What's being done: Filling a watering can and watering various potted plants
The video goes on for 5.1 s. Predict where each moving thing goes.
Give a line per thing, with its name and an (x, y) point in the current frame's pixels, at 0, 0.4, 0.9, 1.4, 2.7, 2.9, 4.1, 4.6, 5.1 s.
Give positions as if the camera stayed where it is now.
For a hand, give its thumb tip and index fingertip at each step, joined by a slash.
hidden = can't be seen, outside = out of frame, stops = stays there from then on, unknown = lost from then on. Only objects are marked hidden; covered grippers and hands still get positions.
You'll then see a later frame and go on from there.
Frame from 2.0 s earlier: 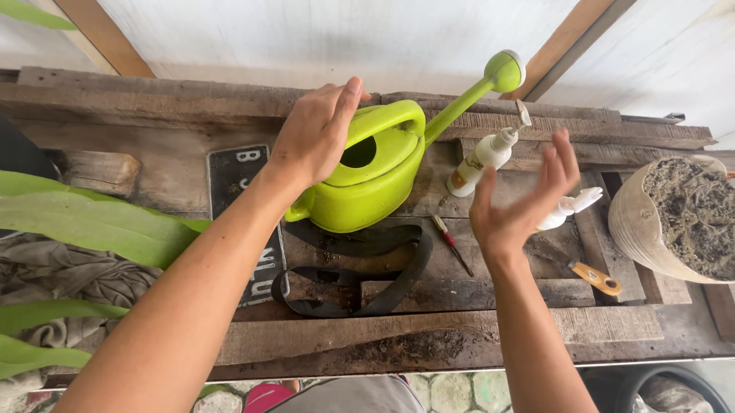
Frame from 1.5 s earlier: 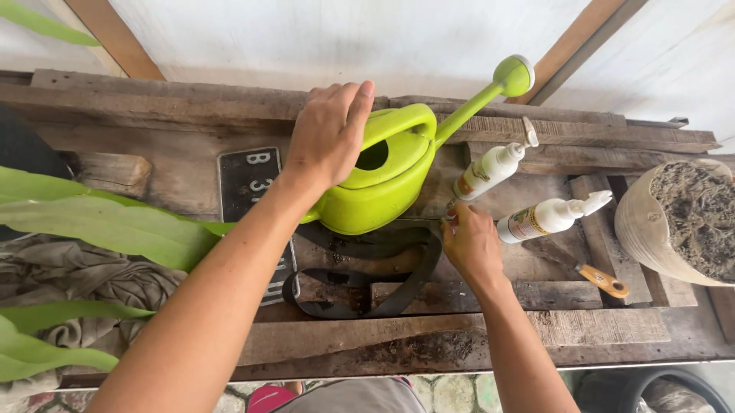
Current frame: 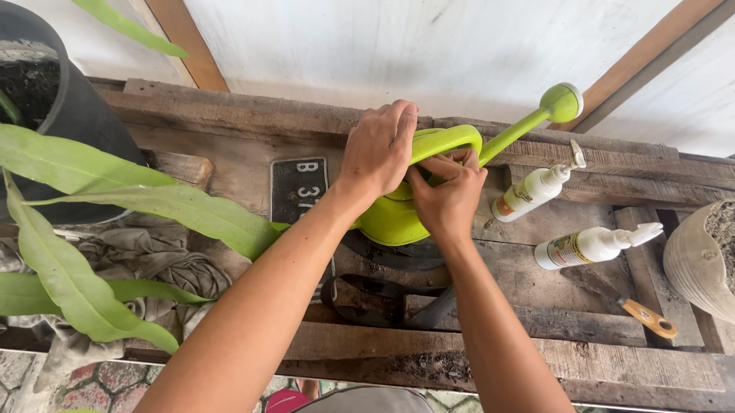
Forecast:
left hand: (413, 110)/(416, 115) (414, 109)/(418, 123) (416, 108)/(420, 126) (414, 106)/(424, 128) stops
right hand: (408, 164)/(408, 169) (418, 159)/(418, 175) (421, 159)/(416, 166) (422, 165)/(420, 169) (411, 166)/(409, 170) (421, 173)/(419, 170) (426, 159)/(422, 165) (411, 174)/(410, 173) (418, 159)/(413, 163)

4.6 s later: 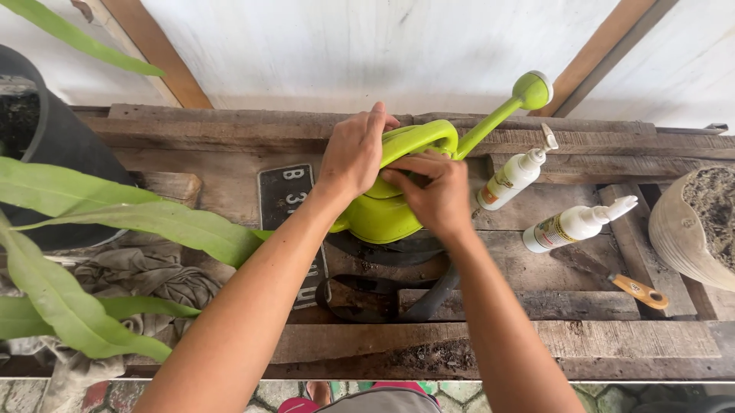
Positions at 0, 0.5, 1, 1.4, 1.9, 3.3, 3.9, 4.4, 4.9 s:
green watering can: (388, 195) (384, 195) (385, 197) (386, 195) (388, 196) (398, 192) (399, 195) (386, 200) outside
small red-handled paintbrush: hidden hidden hidden hidden hidden (490, 211) (484, 231) (476, 255) hidden
left hand: (379, 105)/(399, 129) (376, 106)/(397, 130) (378, 107)/(398, 132) (380, 108)/(397, 135) (382, 108)/(398, 134) (378, 108)/(396, 136) (376, 108)/(394, 130) (397, 103)/(414, 88) outside
right hand: (387, 172)/(386, 171) (395, 157)/(389, 161) (402, 151)/(398, 160) (401, 169)/(399, 164) (391, 169)/(394, 167) (489, 183)/(489, 184) (438, 193)/(436, 192) (397, 166)/(405, 164) outside

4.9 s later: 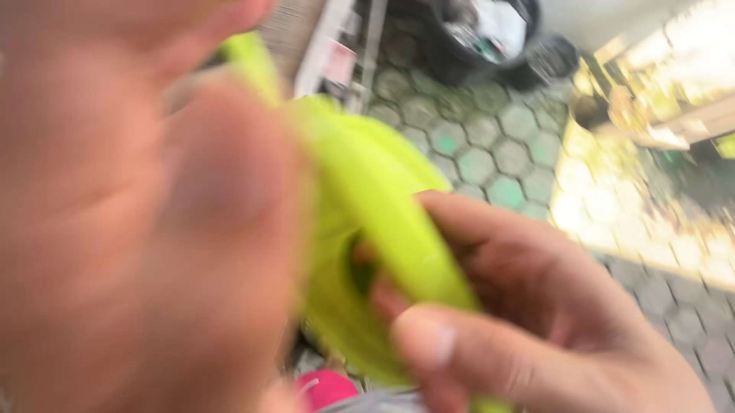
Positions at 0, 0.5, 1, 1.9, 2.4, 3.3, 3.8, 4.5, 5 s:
green watering can: (362, 229) outside outside (690, 157) (686, 162) (704, 152) (701, 129) (690, 162) (694, 139)
left hand: (328, 107)/(343, 44) outside (698, 68)/(684, 71) (663, 71)/(657, 74) (665, 75)/(659, 77) (654, 75)/(651, 73) (646, 72)/(655, 68) (638, 73)/(650, 70) (646, 85)/(623, 94)
right hand: (465, 278)/(421, 251) outside outside (692, 136)/(690, 157) (694, 144)/(692, 160) (715, 132)/(717, 144) (709, 108)/(712, 121) (694, 141)/(700, 153) (702, 119)/(703, 132)

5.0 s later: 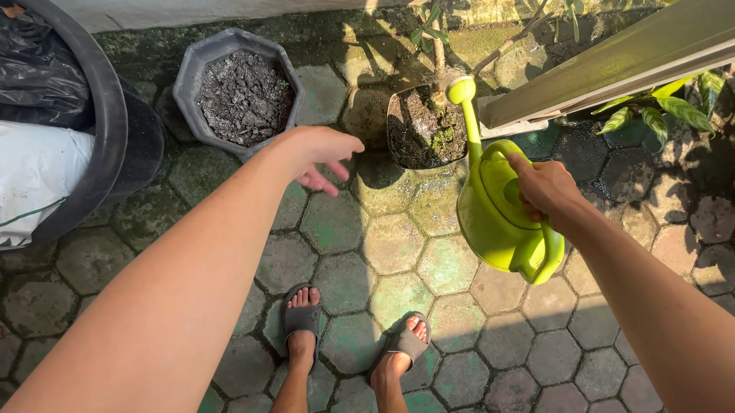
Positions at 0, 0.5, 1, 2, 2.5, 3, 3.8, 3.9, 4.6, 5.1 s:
green watering can: (503, 211) (493, 254) (514, 222) (511, 249) (486, 231) (485, 255) (475, 246) (475, 260) (512, 226) (488, 257)
left hand: (362, 151)/(345, 159) (348, 113)/(356, 110) (345, 113)/(352, 111) (347, 117)/(357, 120) (318, 101)/(326, 123) (359, 91)/(365, 97) (361, 130)/(362, 136) (366, 139)/(366, 143) (378, 120)/(388, 117) (371, 133)/(378, 130)
right hand: (512, 159)/(518, 189) (494, 204)/(507, 233) (516, 170)/(527, 201) (517, 191)/(524, 219) (488, 172)/(505, 198) (499, 195)/(499, 217) (482, 198)/(485, 224) (479, 213)/(486, 238) (517, 182)/(518, 201) (494, 211)/(493, 230)

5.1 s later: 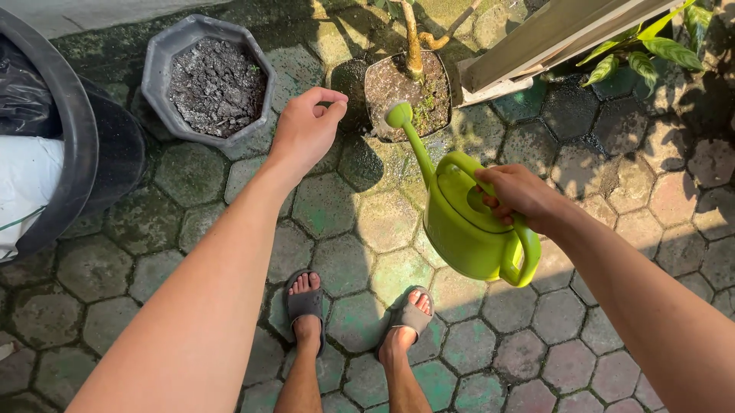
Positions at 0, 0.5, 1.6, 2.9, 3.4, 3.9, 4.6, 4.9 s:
green watering can: (473, 221) (509, 190) (497, 214) (496, 184) (466, 183) (502, 202) outside (495, 76)
left hand: (337, 106)/(346, 103) (331, 104)/(342, 98) (322, 103)/(333, 98) (323, 94)/(335, 91) (319, 91)/(331, 88) (319, 97)/(332, 92) outside outside
right hand: (476, 174)/(476, 193) (512, 136)/(511, 156) (492, 170)/(491, 186) (500, 140)/(497, 156) (484, 137)/(481, 155) (502, 155)/(501, 171) outside outside/(513, 2)

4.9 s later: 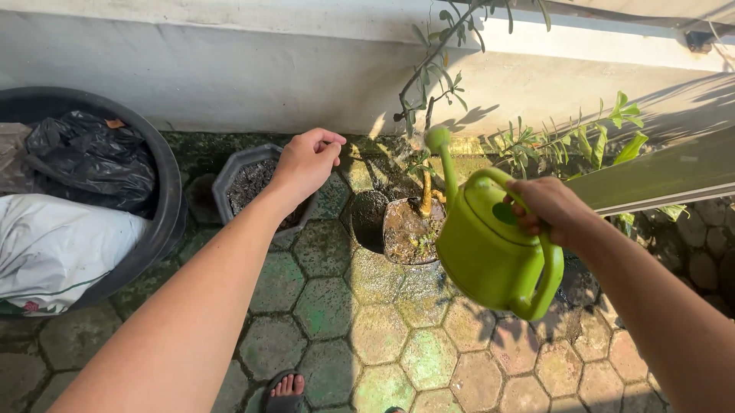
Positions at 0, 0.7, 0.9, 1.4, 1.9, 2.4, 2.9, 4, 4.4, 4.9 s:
green watering can: (494, 244) (522, 138) (518, 114) (503, 220) (584, 116) (467, 325) (561, 184) (549, 215) (439, 326) (491, 314)
left hand: (335, 149)/(342, 146) (308, 100)/(324, 102) (305, 101)/(321, 104) (315, 91)/(330, 97) (345, 105)/(358, 109) (361, 131)/(369, 131) (380, 135)/(387, 134) (374, 147)/(383, 147) (367, 169)/(376, 168) (373, 179)/(381, 176)
right hand: (511, 183)/(507, 203) (574, 44)/(557, 72) (575, 19)/(559, 44) (528, 132)/(517, 154) (694, 34)/(664, 46) (505, 265)/(495, 277) (657, 138)/(644, 144) (612, 154)/(611, 164) (466, 263)/(460, 278) (473, 255)/(474, 271)

